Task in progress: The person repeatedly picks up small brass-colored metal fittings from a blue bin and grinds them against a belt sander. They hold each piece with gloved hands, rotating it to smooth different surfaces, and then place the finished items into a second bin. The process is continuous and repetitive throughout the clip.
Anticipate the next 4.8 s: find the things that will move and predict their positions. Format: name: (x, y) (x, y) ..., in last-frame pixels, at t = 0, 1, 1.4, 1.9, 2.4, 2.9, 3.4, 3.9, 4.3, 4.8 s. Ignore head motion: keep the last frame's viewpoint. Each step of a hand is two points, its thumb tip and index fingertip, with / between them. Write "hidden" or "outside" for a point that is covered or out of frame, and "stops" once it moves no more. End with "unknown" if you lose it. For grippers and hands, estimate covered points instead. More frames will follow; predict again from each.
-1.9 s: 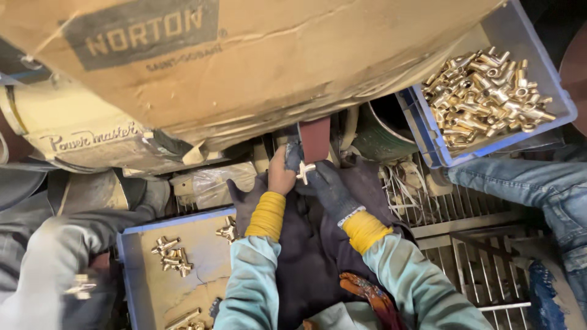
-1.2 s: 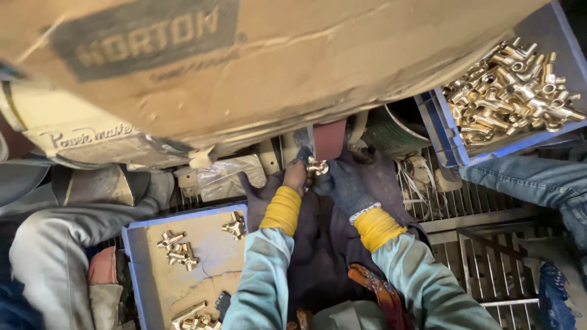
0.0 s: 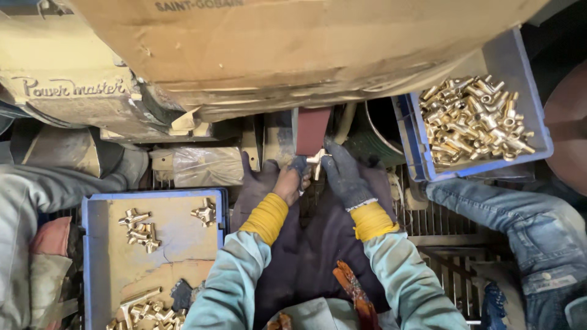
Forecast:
brass cross-shaped fitting: (317, 160) (322, 199) (326, 198) (317, 156) (311, 160) (305, 181) (300, 163) (309, 164) (297, 161) (307, 159)
left hand: (302, 165)/(306, 159) (291, 195)/(300, 193) (300, 197)/(302, 189) (296, 161)/(299, 159) (293, 153)/(297, 157) (283, 186)/(282, 179) (276, 172)/(277, 157) (286, 170)/(285, 162) (280, 168)/(278, 158) (286, 161)/(287, 156)
right hand: (326, 157)/(326, 139) (329, 208)/(330, 196) (334, 206)/(340, 187) (327, 159)/(327, 148) (325, 154)/(320, 156) (324, 187)/(319, 182) (305, 169)/(297, 166) (322, 167)/(317, 167) (312, 166)/(303, 161) (318, 158)/(313, 171)

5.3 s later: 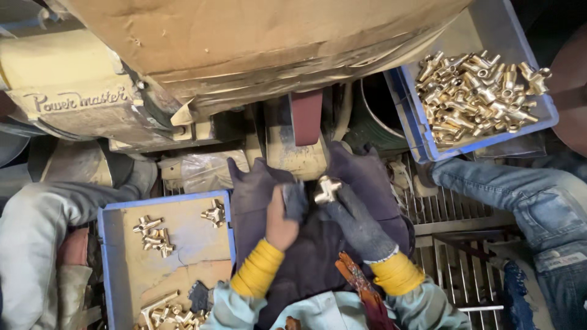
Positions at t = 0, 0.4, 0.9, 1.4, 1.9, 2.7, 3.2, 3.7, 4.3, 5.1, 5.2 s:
brass cross-shaped fitting: (327, 190) (323, 163) (313, 145) (306, 149) (311, 178) (299, 146) (286, 142) (301, 140) (287, 148) (301, 130) (313, 143)
left hand: (302, 197)/(302, 188) (304, 165)/(309, 160) (302, 151)/(304, 149) (299, 142)/(304, 146) (296, 186)/(296, 172) (288, 158)/(278, 140) (275, 153)/(275, 137) (296, 139)/(283, 123) (274, 166)/(267, 142) (302, 141)/(295, 139) (317, 162)/(311, 145)
right hand: (330, 204)/(324, 185) (327, 172)/(328, 153) (317, 145)/(316, 136) (310, 144)/(314, 139) (321, 180)/(316, 149) (306, 140)/(302, 142) (306, 135)/(294, 138) (287, 142)/(282, 143) (304, 145)/(294, 143) (302, 147)/(306, 138) (285, 150)/(285, 144)

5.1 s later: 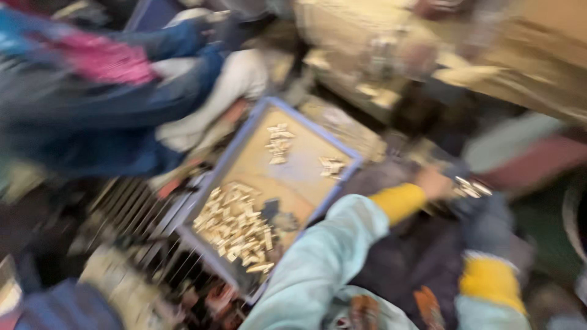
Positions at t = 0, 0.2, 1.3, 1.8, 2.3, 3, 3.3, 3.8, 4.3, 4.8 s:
brass cross-shaped fitting: (471, 188) (482, 211) (488, 217) (478, 213) (486, 223) (473, 270) (472, 264) (493, 223) (474, 212) (466, 225)
left hand: (455, 195)/(448, 187) (461, 226)/(472, 208) (456, 200)/(461, 201) (447, 201)/(452, 196) (445, 214)/(459, 202) (452, 247)/(464, 237) (447, 248)/(459, 232) (456, 211)/(463, 210) (453, 205)/(456, 205) (436, 216)/(446, 201)
right hand: (466, 203)/(475, 199) (454, 193)/(455, 188) (504, 228)/(520, 218) (514, 214)/(501, 212) (527, 234)/(501, 226) (489, 294)/(489, 273) (477, 280)/(503, 267) (509, 232)/(513, 220) (510, 213)/(501, 213) (467, 230)/(454, 235)

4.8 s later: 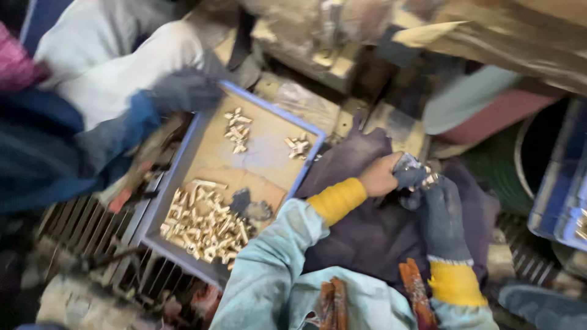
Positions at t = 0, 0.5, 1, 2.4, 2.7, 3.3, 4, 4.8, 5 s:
brass cross-shaped fitting: (428, 177) (298, 120) (306, 151) stops
brass cross-shaped fitting: hidden hidden (199, 195) (456, 206) (450, 167) (428, 162) (484, 219) (446, 174) (444, 175)
left hand: (401, 173)/(408, 157) (303, 139)/(290, 129) (209, 192)/(193, 196) (443, 199)/(443, 181) (453, 147)/(456, 138) (417, 142)/(424, 131) (425, 197)/(424, 194) (429, 168)/(431, 169) (425, 165)/(426, 167)
right hand: (429, 182)/(418, 189) (388, 165)/(396, 156) (375, 190)/(379, 180) (459, 219)/(460, 197) (460, 172)/(453, 159) (457, 163)/(441, 159) (488, 227)/(505, 201) (478, 165)/(477, 155) (473, 166)/(470, 162)

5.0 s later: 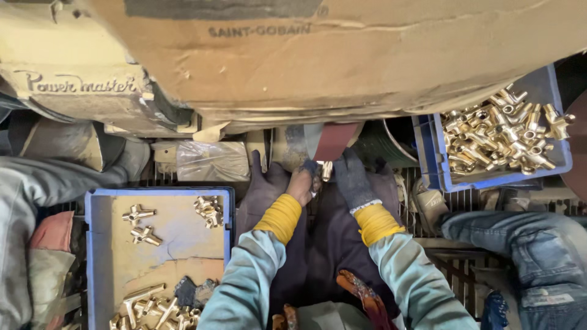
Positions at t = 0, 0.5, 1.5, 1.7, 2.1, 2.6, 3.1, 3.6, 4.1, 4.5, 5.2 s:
brass cross-shaped fitting: (327, 169) (341, 209) (326, 164) (327, 165) (327, 194) (313, 164) (324, 169) (312, 166) (323, 181) (336, 218) (334, 166)
left hand: (312, 164)/(314, 166) (314, 212)/(322, 211) (309, 157)/(312, 163) (307, 155)/(310, 162) (305, 197)/(303, 190) (294, 163)/(291, 161) (304, 169)/(302, 162) (289, 175)/(291, 162) (298, 187)/(300, 185) (310, 209)/(316, 200) (317, 171)/(319, 166)
right hand: (337, 155)/(336, 150) (349, 217)/(350, 208) (340, 160)/(339, 158) (342, 161)/(337, 163) (344, 203)/(346, 188) (324, 168)/(315, 169) (341, 166)/(329, 175) (326, 171)/(317, 166) (344, 190)/(327, 193) (343, 238)/(339, 211) (343, 173)/(342, 160)

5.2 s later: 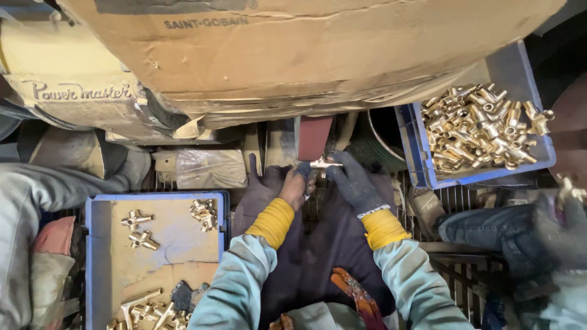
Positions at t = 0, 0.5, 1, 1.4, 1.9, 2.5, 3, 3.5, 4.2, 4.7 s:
brass cross-shaped fitting: (323, 164) (315, 168) (316, 192) (302, 167) (307, 165) (304, 166) (311, 168) (307, 169) (308, 166) (325, 242)
left hand: (308, 169)/(310, 165) (305, 162)/(308, 164) (295, 187)/(301, 180) (282, 172)/(285, 158) (293, 172)/(294, 159) (288, 174)/(289, 157) (298, 171)/(299, 162) (293, 177)/(289, 163) (293, 168)/(292, 161) (307, 224)/(306, 208)
right hand: (331, 169)/(329, 157) (318, 162)/(321, 156) (321, 199)/(324, 183) (328, 170)/(315, 168) (311, 174)/(313, 162) (329, 164)/(319, 161) (326, 155)/(320, 162) (329, 170)/(321, 172) (329, 157)/(319, 167) (324, 232)/(320, 209)

